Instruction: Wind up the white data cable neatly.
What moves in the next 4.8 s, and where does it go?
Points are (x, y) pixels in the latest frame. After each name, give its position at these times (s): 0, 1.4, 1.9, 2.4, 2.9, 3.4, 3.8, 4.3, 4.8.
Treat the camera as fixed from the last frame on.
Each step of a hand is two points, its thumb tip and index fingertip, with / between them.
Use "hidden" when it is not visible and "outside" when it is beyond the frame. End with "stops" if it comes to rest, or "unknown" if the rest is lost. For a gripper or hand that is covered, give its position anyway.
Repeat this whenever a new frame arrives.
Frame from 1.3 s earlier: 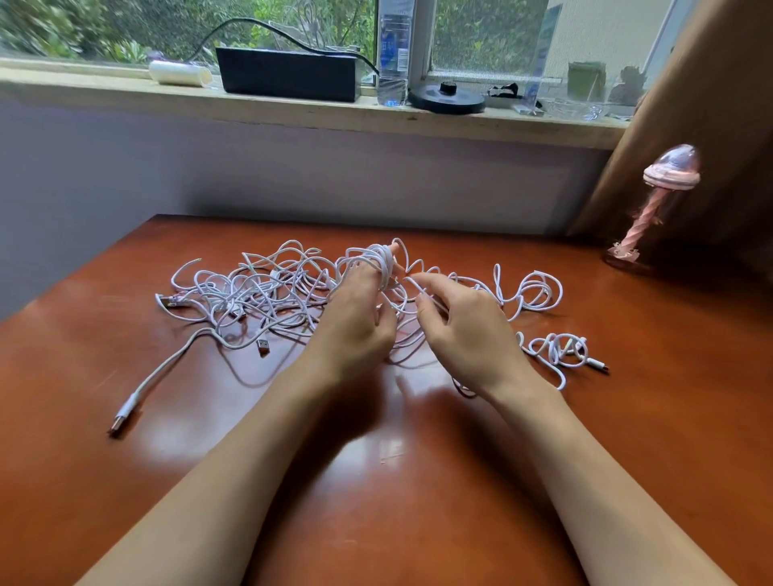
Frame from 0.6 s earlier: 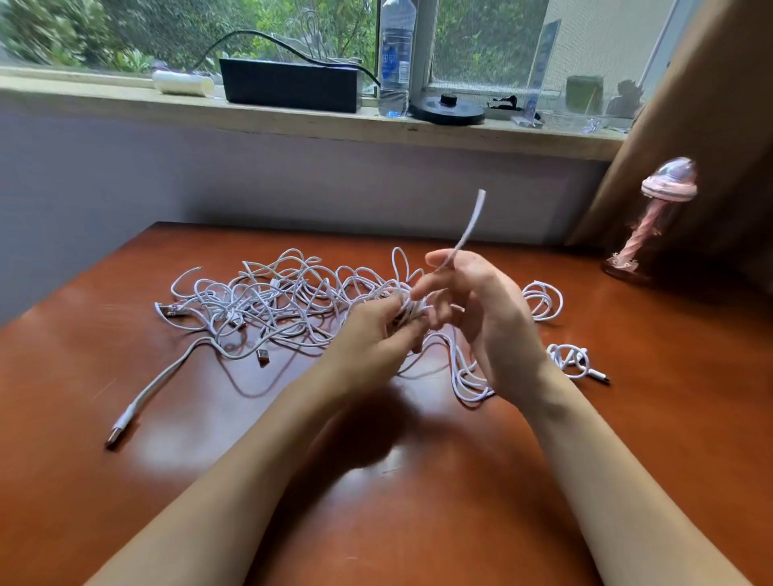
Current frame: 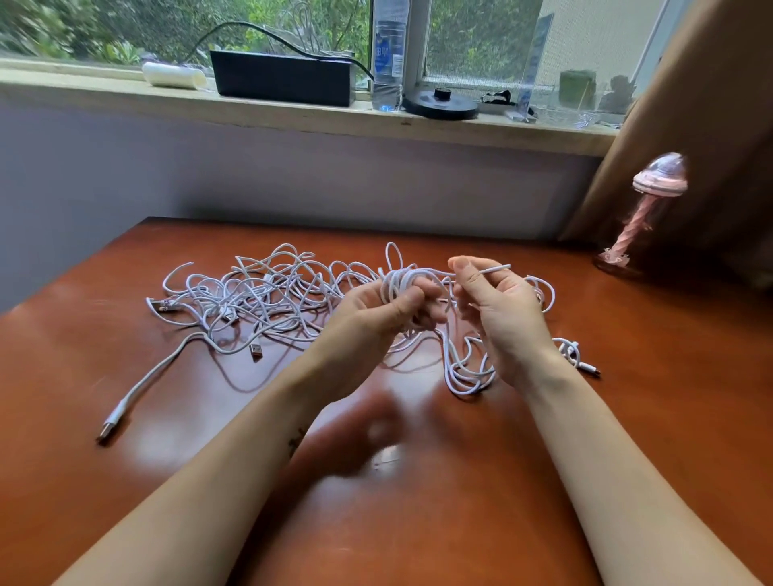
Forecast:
coiled white data cable: (406, 286) (374, 300) (386, 301) (392, 295) (395, 298) (406, 330) (402, 326) (413, 316) (417, 310)
left hand: (422, 291)/(436, 293) (367, 260)/(338, 296) (384, 265)/(400, 306) (401, 293)/(417, 313) (410, 298)/(415, 325) (384, 266)/(402, 355) (365, 262)/(418, 348) (418, 307)/(411, 295) (411, 310)/(417, 291)
right hand: (457, 262)/(452, 265) (395, 291)/(392, 302) (435, 285)/(432, 294) (448, 290)/(441, 275) (434, 306)/(421, 277) (411, 343)/(395, 294) (417, 331)/(415, 315) (427, 309)/(423, 295) (430, 298)/(421, 293)

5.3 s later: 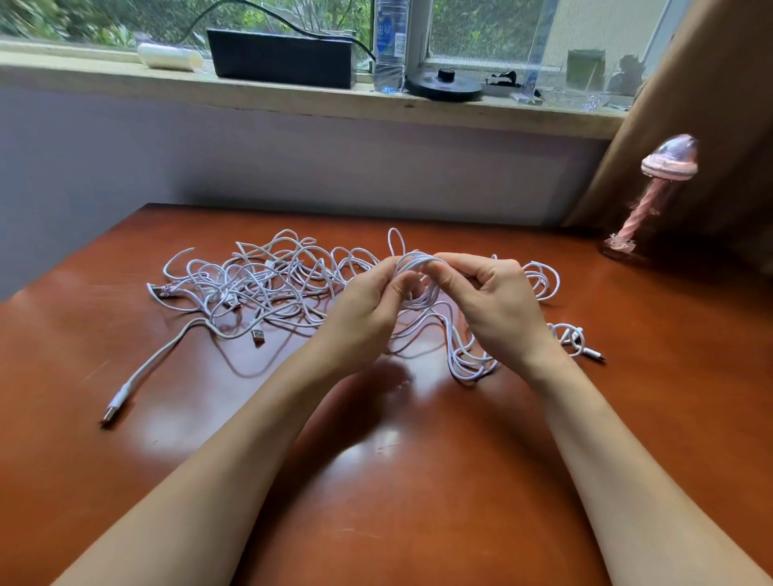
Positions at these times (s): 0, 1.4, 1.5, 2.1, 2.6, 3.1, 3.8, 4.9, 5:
coiled white data cable: (417, 278) (414, 280) (414, 281) (412, 292) (416, 292) (418, 290) (414, 291) (405, 287) (409, 296)
left hand: (411, 272)/(419, 289) (402, 271)/(413, 283) (400, 272)/(414, 280) (407, 280)/(403, 306) (419, 281)/(433, 282) (416, 275)/(439, 293) (414, 274)/(429, 308) (396, 270)/(403, 292) (401, 276)/(409, 295)
right hand: (428, 265)/(417, 259) (425, 269)/(419, 258) (426, 270)/(420, 256) (422, 277)/(417, 271) (426, 266)/(421, 268) (432, 264)/(427, 257) (433, 263)/(429, 260) (427, 313)/(435, 309) (427, 312)/(435, 308)

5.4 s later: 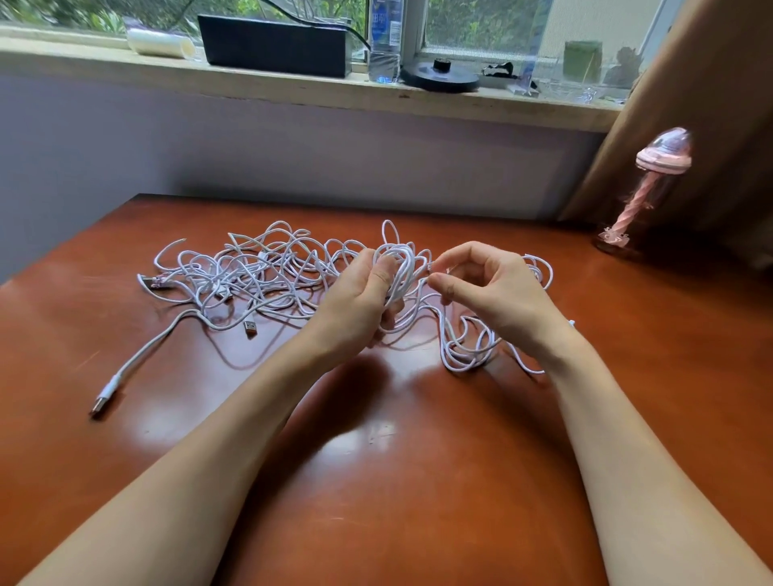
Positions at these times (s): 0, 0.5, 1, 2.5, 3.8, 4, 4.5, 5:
coiled white data cable: (402, 278) (412, 283) (416, 280) (416, 305) (425, 299) (424, 304) (434, 318) (424, 317)
left hand: (394, 255)/(394, 280) (423, 264)/(413, 284) (407, 265)/(404, 288) (413, 291)/(401, 312) (429, 309)/(414, 316) (420, 311)/(414, 318) (427, 318)/(410, 321) (412, 319)/(418, 310)
right hand: (430, 282)/(435, 271) (437, 275)/(438, 277) (436, 273)/(436, 272) (422, 321)/(420, 296) (423, 312)/(431, 283) (431, 319)/(431, 287) (454, 278)/(441, 270) (445, 272)/(429, 265)

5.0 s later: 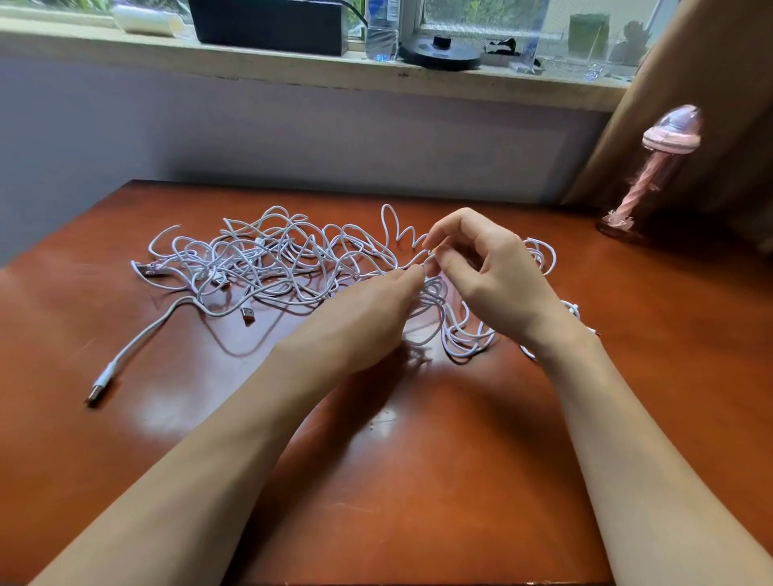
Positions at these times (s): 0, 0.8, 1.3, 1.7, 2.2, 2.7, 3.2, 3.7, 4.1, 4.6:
coiled white data cable: (425, 302) (395, 275) (384, 264) (387, 257) (410, 283) (393, 267) (392, 257) (403, 252) (395, 253) (382, 264)
left hand: (412, 304)/(419, 294) (392, 269)/(380, 276) (376, 257)/(365, 263) (379, 246)/(370, 256) (396, 280)/(403, 279) (384, 276)/(404, 234) (384, 249)/(373, 253) (409, 259)/(398, 248) (378, 268)/(386, 250) (372, 264)/(380, 262)
right hand: (446, 255)/(430, 248) (422, 236)/(413, 232) (408, 268)/(396, 265) (407, 274)/(395, 277) (435, 233)/(418, 233) (404, 280)/(390, 285) (418, 278)/(411, 286) (434, 266)/(421, 273) (427, 261)/(421, 270) (414, 261)/(403, 267)

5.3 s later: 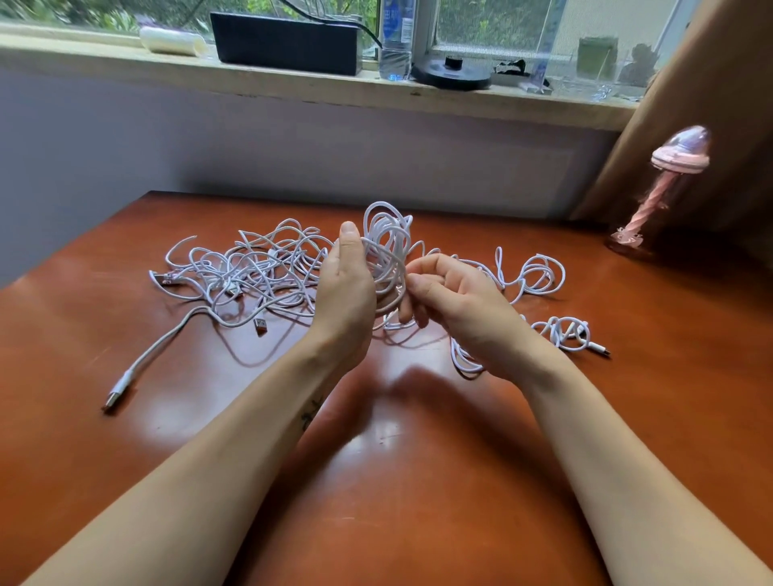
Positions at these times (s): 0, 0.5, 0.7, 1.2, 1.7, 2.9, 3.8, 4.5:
coiled white data cable: (385, 259) (405, 276) (401, 276) (398, 273) (421, 261) (419, 247) (418, 253) (428, 260)
left hand: (348, 225)/(384, 252) (381, 251)/(408, 275) (392, 264)/(414, 285) (404, 271)/(411, 274) (423, 242)/(434, 274) (414, 254)/(436, 252) (409, 259)/(423, 258) (437, 272)/(443, 275)
right hand: (407, 279)/(401, 279) (407, 296)/(399, 284) (406, 293)/(390, 278) (413, 280)/(411, 277) (433, 267)/(438, 263) (441, 264)/(429, 240) (438, 260)/(431, 245) (435, 264)/(435, 247)

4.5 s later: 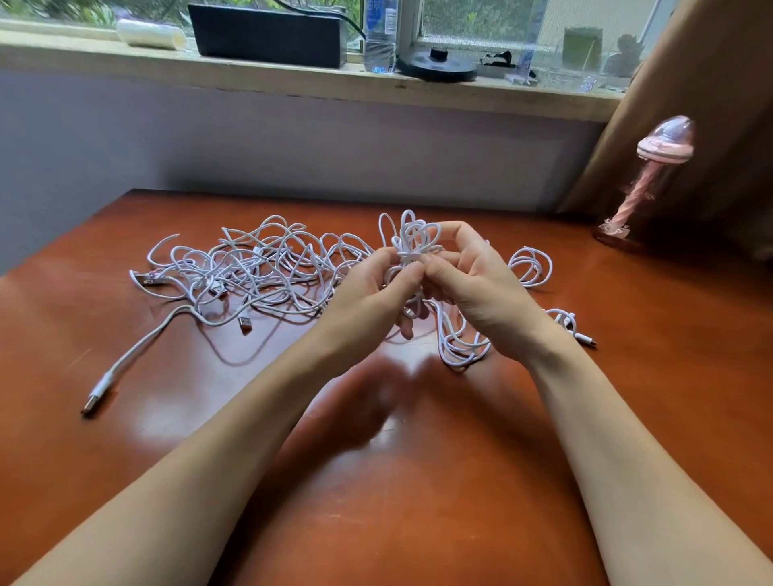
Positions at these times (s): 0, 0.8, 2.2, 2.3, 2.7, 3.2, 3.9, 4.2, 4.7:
coiled white data cable: (413, 254) (412, 248) (396, 245) (397, 245) (401, 250) (401, 252) (412, 250) (405, 245) (409, 255)
left hand: (421, 266)/(428, 269) (411, 262)/(435, 262) (392, 248)/(418, 254) (394, 249)/(416, 258) (395, 256)/(414, 267) (398, 257)/(417, 271) (400, 254)/(418, 276) (401, 251)/(419, 266) (402, 259)/(410, 277)
right hand: (419, 258)/(419, 240) (422, 258)/(413, 236) (404, 263)/(407, 254) (404, 264)/(407, 256) (403, 261)/(427, 251) (406, 255)/(418, 246) (413, 257)/(427, 257) (414, 253)/(415, 244) (416, 271)/(421, 265)

